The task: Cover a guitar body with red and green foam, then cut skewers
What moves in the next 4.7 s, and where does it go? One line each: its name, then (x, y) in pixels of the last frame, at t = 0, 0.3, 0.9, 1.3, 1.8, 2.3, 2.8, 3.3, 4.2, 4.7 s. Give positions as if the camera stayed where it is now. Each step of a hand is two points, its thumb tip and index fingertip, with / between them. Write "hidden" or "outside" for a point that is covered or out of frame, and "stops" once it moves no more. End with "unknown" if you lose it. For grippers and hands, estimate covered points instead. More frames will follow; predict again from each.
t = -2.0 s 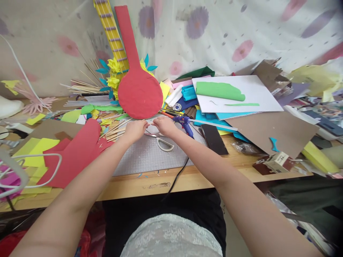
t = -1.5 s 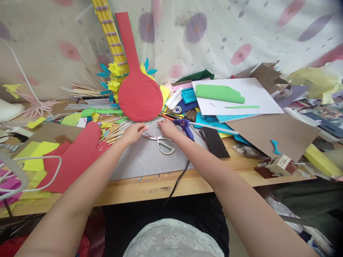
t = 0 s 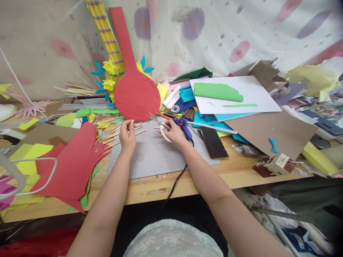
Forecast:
white-handled scissors: (162, 127) (153, 134) (154, 136) (154, 135) (154, 133) (160, 133) stops
left hand: (132, 123)/(134, 122) (142, 129)/(143, 130) (142, 128)/(144, 130) (143, 128)/(144, 131) (145, 129)/(148, 131) (141, 127)/(145, 122) (141, 119)/(140, 114) (135, 117)/(138, 117) stops
right hand: (159, 131)/(163, 127) (150, 139)/(156, 136) (149, 140)/(155, 138) (150, 140)/(156, 138) (149, 136)/(155, 135) (164, 137)/(166, 134) (154, 117)/(154, 119) (154, 114)/(155, 113) (155, 112)/(160, 111) unknown

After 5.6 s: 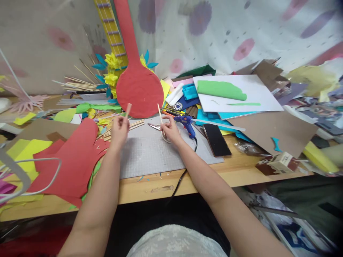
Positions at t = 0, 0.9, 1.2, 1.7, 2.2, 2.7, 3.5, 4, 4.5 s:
short wooden skewer: (160, 119) (151, 124) (149, 124) (151, 124) (152, 124) (146, 144) (146, 139) (138, 134) (135, 130)
long wooden skewer: (125, 120) (151, 117) (146, 118) (149, 118) (151, 118) (150, 133) (152, 129) (144, 126) (139, 124)
left hand: (127, 120)/(126, 122) (152, 130)/(155, 127) (154, 133)/(156, 132) (155, 133)/(155, 133) (153, 134)/(154, 135) (151, 145)/(153, 144) (157, 126)/(158, 132) (145, 128)/(145, 133) (139, 127)/(140, 133)
right hand: (160, 124)/(159, 122) (148, 122)/(147, 124) (146, 123)/(147, 125) (148, 126)/(149, 126) (149, 127)/(149, 126) (148, 128)/(150, 129) (152, 122)/(155, 125) (168, 135)/(169, 130) (163, 135)/(167, 129)

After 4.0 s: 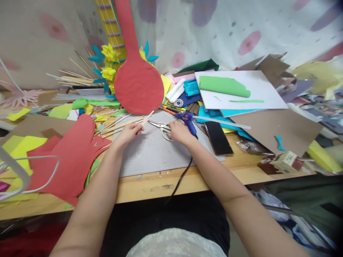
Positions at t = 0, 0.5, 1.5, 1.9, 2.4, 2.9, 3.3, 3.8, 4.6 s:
short wooden skewer: (136, 131) (133, 127) hidden hidden hidden hidden hidden (150, 133) (150, 133)
right hand: (168, 132)/(169, 127) (162, 132)/(167, 127) (156, 137)/(162, 134) (157, 136)/(160, 133) (157, 132)/(158, 133) (158, 131)/(160, 132) (160, 129)/(162, 130) (159, 132)/(160, 131) (156, 130)/(159, 131)

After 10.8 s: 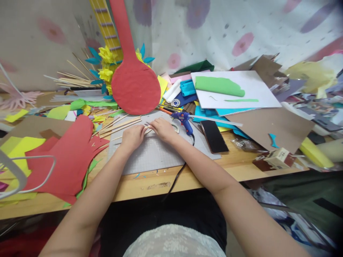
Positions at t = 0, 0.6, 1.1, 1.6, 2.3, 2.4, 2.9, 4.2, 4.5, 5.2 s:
white-handled scissors: (161, 128) (161, 128) (161, 128) (159, 129) (154, 134) stops
small skewer piece: (150, 126) (149, 125) (158, 118) (161, 120) stops
left hand: (146, 129)/(143, 132) (139, 127)/(137, 132) (141, 126)/(141, 126) (138, 125)/(139, 125) (141, 128)/(144, 127) (142, 129)/(145, 127) (144, 128)/(146, 128) (142, 128)/(143, 130) stops
right hand: (148, 127)/(150, 127) (148, 125)/(149, 127) (158, 122)/(156, 119) (164, 133)/(164, 130) (152, 137)/(155, 132) (151, 138)/(156, 133) stops

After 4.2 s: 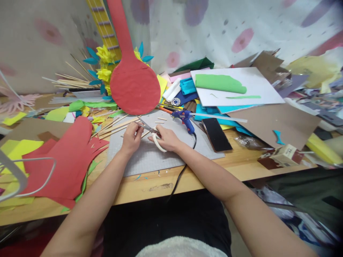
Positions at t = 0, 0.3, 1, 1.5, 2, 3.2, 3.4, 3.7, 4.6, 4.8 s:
white-handled scissors: (154, 134) (153, 134) (154, 133) (160, 129) (162, 126) stops
long wooden skewer: hidden hidden hidden hidden (137, 137) (145, 131) (143, 132) (144, 131) (137, 94) (136, 94)
left hand: (143, 127)/(143, 130) (143, 127)/(143, 130) (143, 127)/(144, 133) (138, 128)/(141, 126) (130, 126)/(132, 124) (142, 132)/(141, 133) (140, 133)/(142, 133) (140, 130)/(142, 132) (140, 106)/(140, 98) (143, 107)/(140, 94)
right hand: (150, 138)/(155, 135) (150, 137)/(156, 135) (151, 138)/(156, 135) (162, 133)/(165, 126) (166, 129)/(165, 125) (156, 129)/(153, 127) (152, 130)/(150, 130) (152, 130)/(150, 131) (153, 95)/(153, 95) (153, 92)/(152, 92)

